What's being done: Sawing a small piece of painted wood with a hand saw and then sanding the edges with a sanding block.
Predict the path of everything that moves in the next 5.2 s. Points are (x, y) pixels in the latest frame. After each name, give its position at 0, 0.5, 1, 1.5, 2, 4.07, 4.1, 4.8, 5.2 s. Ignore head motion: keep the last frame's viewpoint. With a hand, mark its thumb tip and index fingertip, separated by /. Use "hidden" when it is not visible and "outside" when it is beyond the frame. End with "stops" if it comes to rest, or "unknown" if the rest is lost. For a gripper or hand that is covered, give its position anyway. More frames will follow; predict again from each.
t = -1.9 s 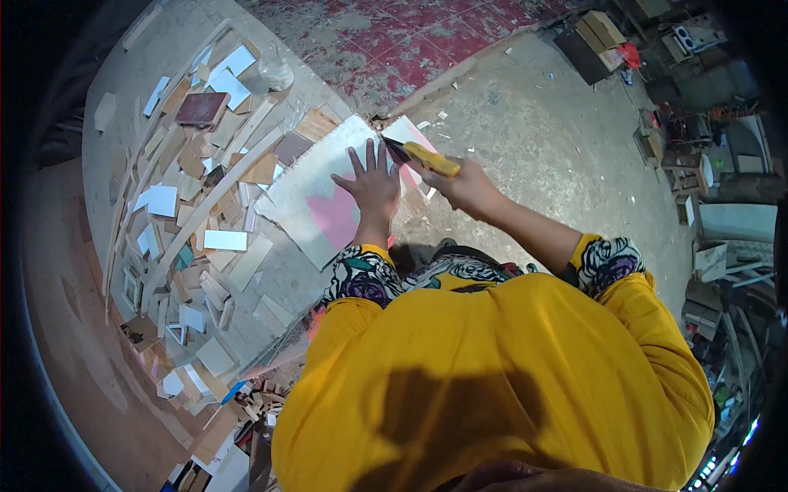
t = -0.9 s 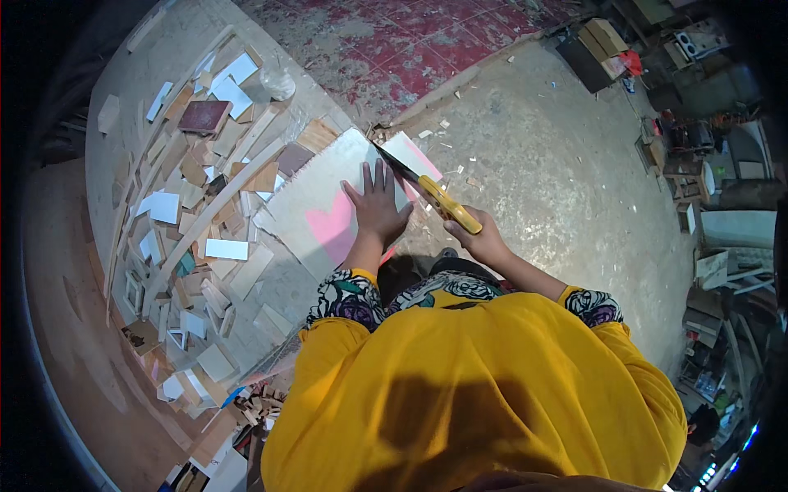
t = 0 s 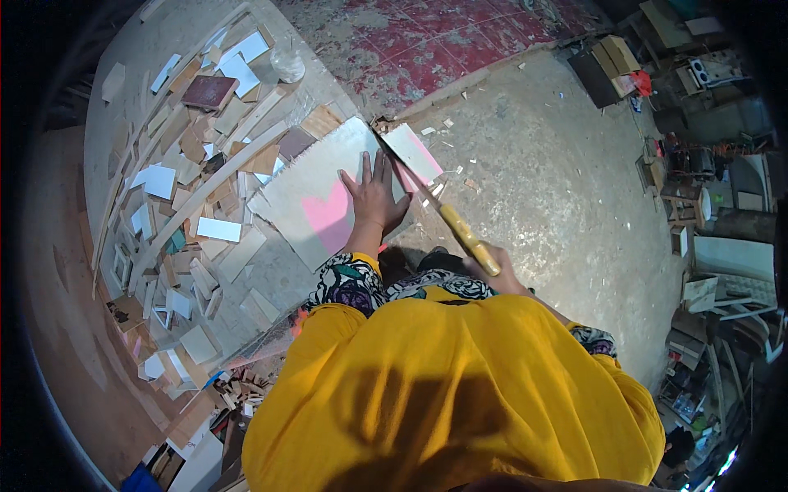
hand saw with yellow handle: (443, 212) (444, 190) (434, 185) (430, 172) (438, 190) (418, 198) (416, 195) (422, 180) (413, 177)
left hand: (404, 197)/(386, 159) (409, 199)/(388, 160) (409, 195)/(388, 156) (409, 197)/(389, 158) (406, 195)/(385, 155) (384, 167)/(370, 140) (380, 154)/(369, 130) (416, 146)/(400, 147) (417, 147)/(406, 142)
right hand: (464, 262)/(466, 254) (468, 224)/(471, 223) (451, 220)/(461, 221) (446, 186)/(450, 196) (465, 228)/(475, 207) (441, 248)/(441, 221) (440, 249)/(439, 221) (447, 225)/(445, 199) (431, 212)/(430, 187)

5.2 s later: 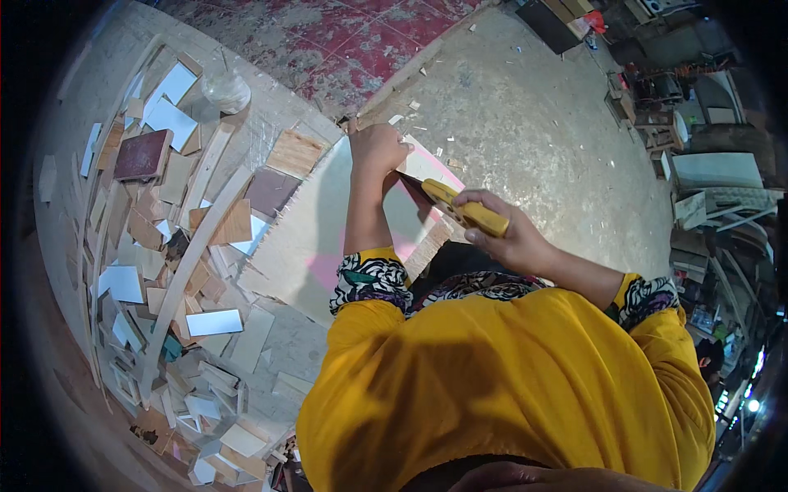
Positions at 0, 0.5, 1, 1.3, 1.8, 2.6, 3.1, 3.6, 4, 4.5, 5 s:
hand saw with yellow handle: (436, 197) (443, 226) (446, 226) (441, 199) (420, 193) (437, 197) (435, 203) (435, 200) (443, 216) (440, 196) (449, 212)
small plywood piece with pink stripe: (427, 169) (429, 174) (430, 172) (430, 167) (431, 168) (432, 166) (432, 169) (434, 171) (433, 173) (434, 167) (443, 179)
left hand: (411, 148)/(395, 145) (410, 147)/(394, 149) (411, 144)/(395, 149) (409, 151)/(394, 150) (411, 155)/(400, 146) (414, 150)/(401, 146) (413, 150)/(400, 146) (413, 150)/(399, 149) (418, 150)/(404, 146) (422, 156)/(412, 147) (426, 159)/(414, 156)
right hand: (470, 235)/(460, 205) (476, 283)/(473, 258) (480, 285)/(475, 259) (475, 245)/(467, 214) (444, 231)/(436, 201) (467, 242)/(461, 212) (462, 248)/(457, 222) (470, 254)/(463, 223) (475, 270)/(472, 245) (465, 228)/(455, 199) (473, 256)/(469, 229)

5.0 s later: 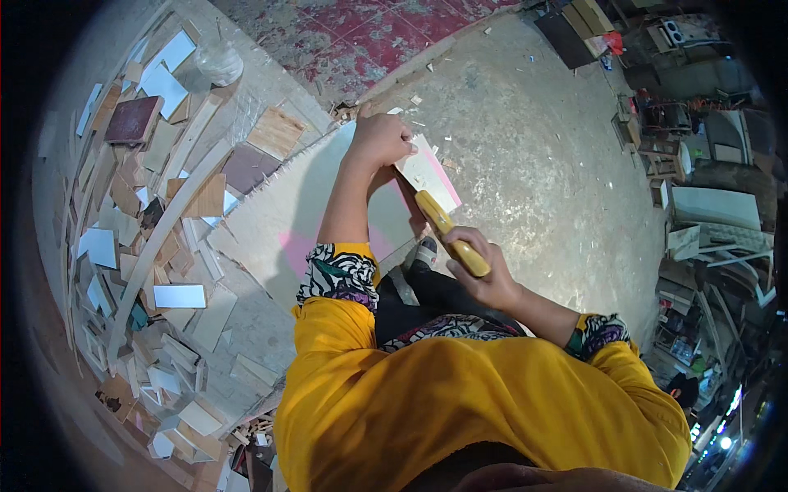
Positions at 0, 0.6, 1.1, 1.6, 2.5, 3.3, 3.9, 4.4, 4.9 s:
hand saw with yellow handle: (428, 209) (424, 203) (430, 229) (503, 246) (235, 234) (214, 234) (214, 234) (239, 235) (237, 246)
small plywood piece with pink stripe: (427, 175) (433, 179) (412, 141) (353, 90) (235, 354) (296, 251) (269, 308) (239, 335) (223, 356)
left hand: (414, 152)/(403, 148) (418, 157)/(410, 151) (401, 121)/(392, 121) (303, 104)/(306, 103) (191, 321)/(201, 317) (288, 254)/(282, 233) (261, 312)/(254, 291) (233, 342)/(234, 315) (218, 368)/(210, 335)
right hand: (448, 259)/(446, 230) (442, 256)/(439, 228) (455, 297)/(454, 278) (515, 317)/(518, 302) (295, 302)/(272, 285) (271, 227)/(264, 222) (238, 282)/(242, 275) (314, 268)/(287, 249) (338, 273)/(315, 244)

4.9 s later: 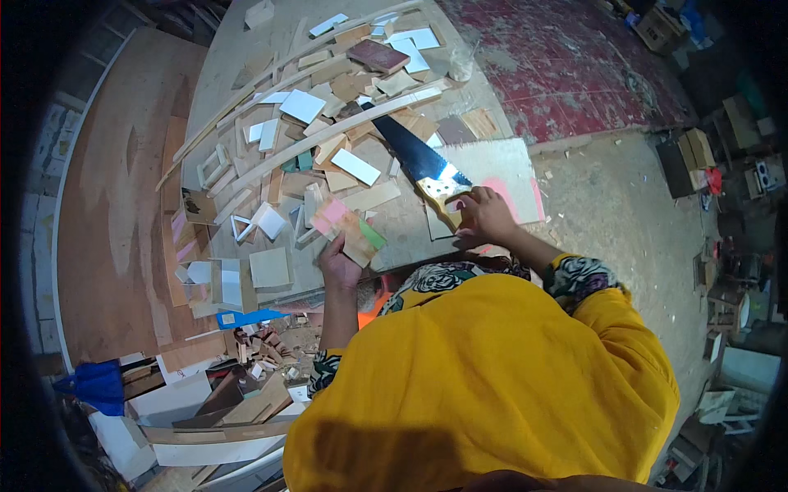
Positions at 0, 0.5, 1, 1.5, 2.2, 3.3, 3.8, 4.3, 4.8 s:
hand saw with yellow handle: (422, 166) (402, 154) (385, 153) stops
large plywood sheet with pink paint: (488, 182) (488, 182) (476, 191) (511, 164) (307, 119) stops
small plywood piece with pink stripe: (347, 230) (355, 229) (360, 222) (362, 213) (370, 224) (362, 223) (375, 207) (352, 219) (412, 219)
left hand: (340, 232)/(347, 212) (344, 233)/(351, 211) (344, 215)/(358, 196) (356, 189)/(388, 167) (359, 222)/(364, 211) (355, 217)/(351, 209) (369, 213)/(361, 203) (347, 225)/(340, 216) (428, 218)/(422, 213)
right hand: (466, 232)/(465, 203) (416, 231)/(413, 209) (516, 186)/(531, 168) (560, 154)/(557, 147) (369, 112)/(375, 106) (435, 134)/(437, 135) (399, 165)/(401, 172) (381, 208)/(376, 198) (428, 202)/(429, 200)

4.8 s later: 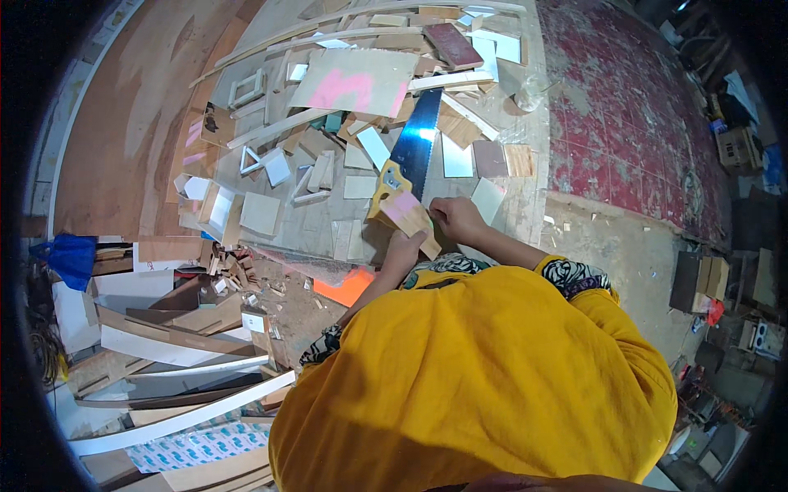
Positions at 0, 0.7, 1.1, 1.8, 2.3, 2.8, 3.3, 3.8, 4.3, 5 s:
hand saw with yellow handle: (410, 154) (410, 155) (435, 153) (453, 148) stops
small plywood piece with pink stripe: (410, 224) (306, 248) (311, 245) (399, 172) (398, 177) (417, 182) (434, 185) (433, 194) (431, 232) (406, 213)
left hand: (425, 230)/(423, 222) (310, 248)/(308, 229) (300, 240)/(312, 226) (398, 193)/(396, 170) (398, 183)/(397, 168) (402, 178)/(412, 166) (420, 204)/(425, 197) (411, 205)/(411, 197) (406, 241)/(403, 236) (383, 224)/(385, 218)
right hand: (432, 215)/(436, 212) (398, 237)/(391, 209) (455, 225)/(449, 208) (426, 190)/(421, 184) (421, 214)/(417, 201) (441, 168)/(438, 149) (446, 162)/(446, 152) (452, 182)/(452, 178) (451, 219)/(455, 220) (444, 202)/(445, 206)

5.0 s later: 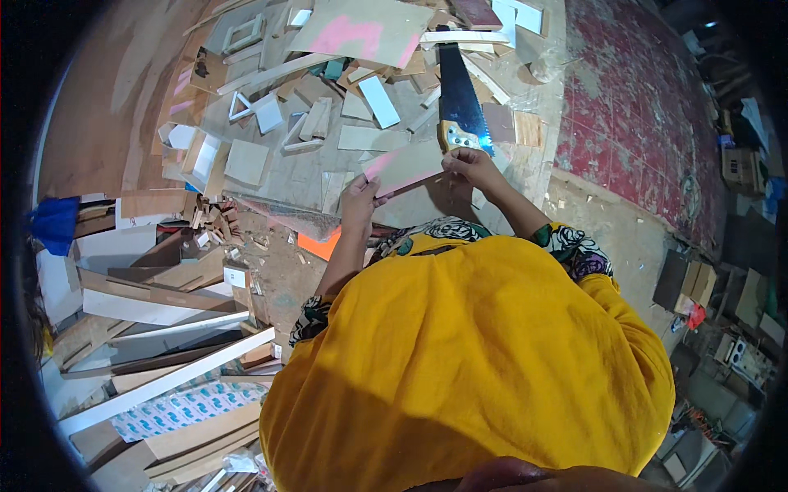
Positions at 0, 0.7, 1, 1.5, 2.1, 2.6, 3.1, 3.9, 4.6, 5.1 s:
small plywood piece with pink stripe: (404, 169) (416, 156) (423, 156) (414, 153) (382, 69) (391, 78) (382, 79) (401, 104) (373, 146) (417, 103)
dark red sanding block: (475, 12) (475, 12) (475, 12) (475, 12) (466, 5) (415, 22) (408, 13) (431, 12) (412, 88) (466, 55)
left hand: (378, 178)/(380, 171) (362, 147)/(398, 150) (388, 146)/(409, 154) (430, 141)/(440, 142) (389, 80)/(394, 55) (389, 85)/(394, 66) (393, 93)/(399, 78) (410, 96)/(410, 72) (383, 76)/(394, 54) (410, 71)/(404, 48)
right hand: (445, 161)/(446, 165) (453, 150)/(453, 151) (456, 143)/(454, 143) (441, 119)/(439, 114) (464, 29)/(484, 7) (426, 104)/(419, 34) (419, 93)/(416, 20) (429, 80)/(443, 21) (436, 156)/(428, 88) (468, 118)/(483, 57)

